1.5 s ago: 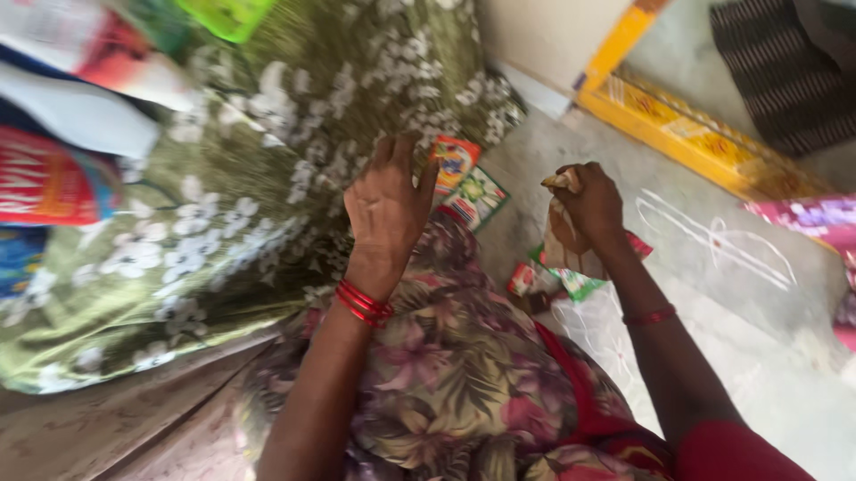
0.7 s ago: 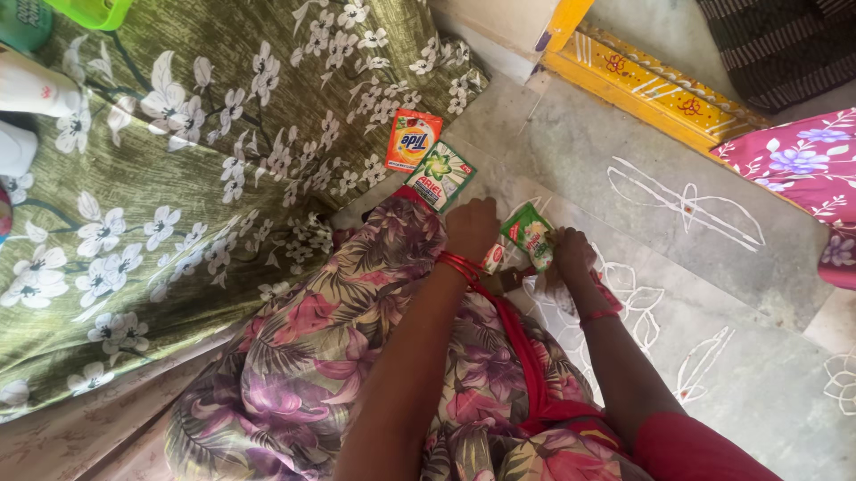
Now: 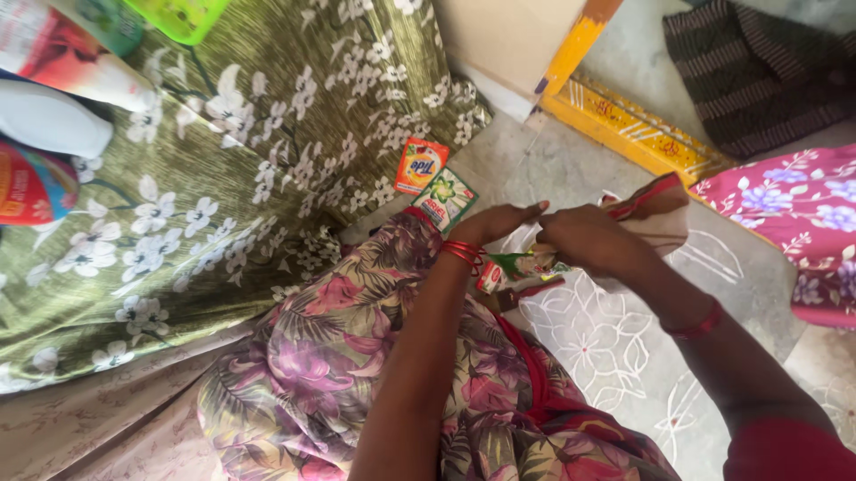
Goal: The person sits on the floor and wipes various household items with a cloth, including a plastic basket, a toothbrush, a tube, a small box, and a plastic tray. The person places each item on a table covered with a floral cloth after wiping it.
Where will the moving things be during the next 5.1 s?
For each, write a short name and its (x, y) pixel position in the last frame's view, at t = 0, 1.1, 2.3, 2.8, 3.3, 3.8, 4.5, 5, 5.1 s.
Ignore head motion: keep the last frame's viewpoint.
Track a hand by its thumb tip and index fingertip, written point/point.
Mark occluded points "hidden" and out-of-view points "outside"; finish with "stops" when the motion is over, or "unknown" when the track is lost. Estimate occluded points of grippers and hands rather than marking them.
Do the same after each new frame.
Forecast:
cream patterned cloth with red border: (647, 224) (491, 183) (497, 210) (312, 276) (248, 292) (235, 359) (386, 295) (381, 232) (317, 250)
green Wheel detergent packet: (524, 265) hidden (441, 158) (279, 205) (222, 218) (212, 238) (259, 271) (259, 275) (277, 270)
left hand: (541, 208)/(541, 218) (500, 149)/(518, 132) (417, 136)/(423, 114) (298, 233)/(336, 198) (262, 256)/(303, 209) (213, 285)/(223, 219) (231, 274)/(284, 216) (220, 276)/(276, 214) (241, 268)/(300, 210)
right hand: (559, 252)/(549, 245) (510, 167)/(510, 125) (509, 159)/(495, 128) (324, 271)/(286, 225) (253, 259)/(190, 215) (241, 404)/(231, 308) (361, 258)/(353, 215) (375, 221)/(378, 188) (321, 247)/(317, 183)

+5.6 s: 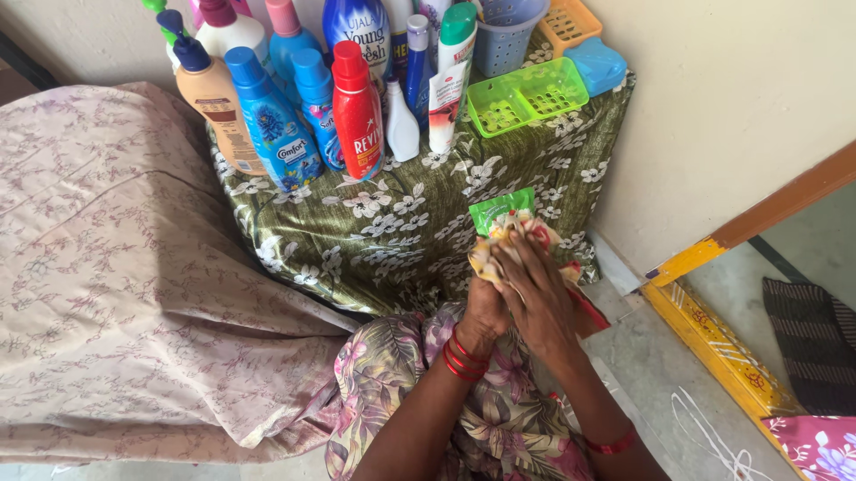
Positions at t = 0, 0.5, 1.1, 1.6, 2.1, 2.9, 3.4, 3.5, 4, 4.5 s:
cream patterned cloth with red border: (515, 251) (558, 256) (531, 281) (552, 332) (596, 310) (633, 77) (599, 55) (602, 56) (613, 46) (603, 56)
green Wheel detergent packet: (503, 216) (512, 245) (503, 235) (525, 251) (558, 231) (601, 9) (557, 27) (560, 29) (554, 28) (551, 25)
left hand: (486, 245)/(523, 233) (478, 237)/(519, 227) (470, 239)/(515, 233) (490, 239)/(522, 229) (541, 228)/(540, 218) (589, 34)/(591, 20) (567, 33)/(564, 34) (566, 37)/(561, 40) (577, 61)/(564, 39) (570, 56)/(560, 54)
right hand: (502, 280)/(500, 247) (567, 265)/(567, 235) (538, 306)/(527, 282) (569, 274)/(557, 263) (597, 269)/(601, 249) (633, 37)/(641, 21) (588, 38)/(602, 19) (593, 36)/(607, 15) (608, 33)/(624, 24) (586, 51)/(596, 42)

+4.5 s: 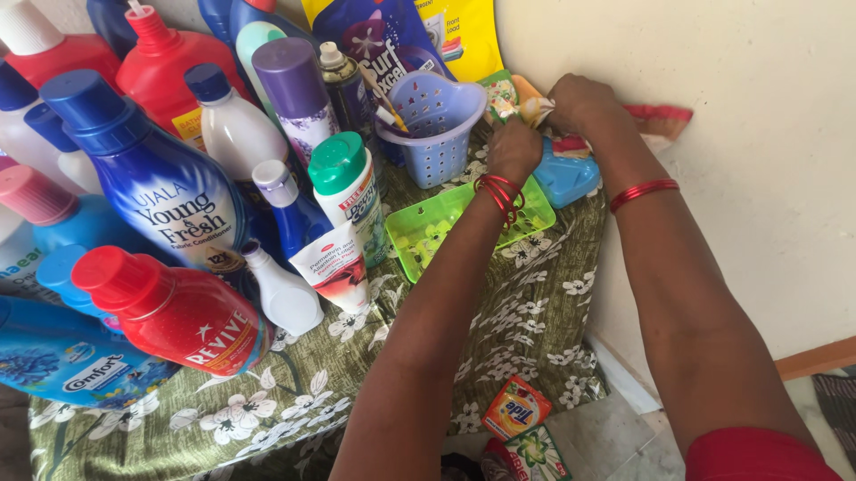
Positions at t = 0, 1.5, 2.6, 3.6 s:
cream patterned cloth with red border: (575, 131) (611, 183) outside outside
green Wheel detergent packet: (502, 99) (521, 95) hidden hidden
left hand: (532, 133)/(519, 129) (599, 216)/(589, 179) outside outside
right hand: (552, 127)/(564, 113) (612, 194)/(615, 165) outside outside

